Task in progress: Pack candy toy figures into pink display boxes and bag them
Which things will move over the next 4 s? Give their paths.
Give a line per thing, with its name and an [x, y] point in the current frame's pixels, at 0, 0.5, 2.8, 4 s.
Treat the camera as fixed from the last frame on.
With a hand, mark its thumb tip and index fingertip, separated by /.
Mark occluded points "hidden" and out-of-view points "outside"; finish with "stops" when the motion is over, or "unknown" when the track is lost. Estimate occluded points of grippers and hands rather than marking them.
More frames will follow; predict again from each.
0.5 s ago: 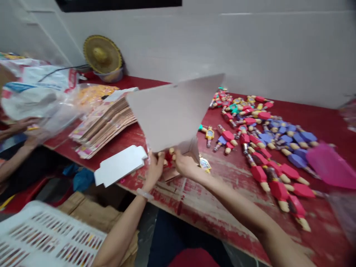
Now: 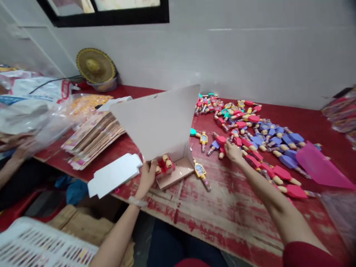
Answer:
open cardboard display box: [164, 137] [169, 132] [173, 131] [168, 130]
red candy toy figure: [222, 141] [165, 195] hidden hidden
right hand: [228, 144]/[229, 141] [181, 190]/[177, 186] unknown

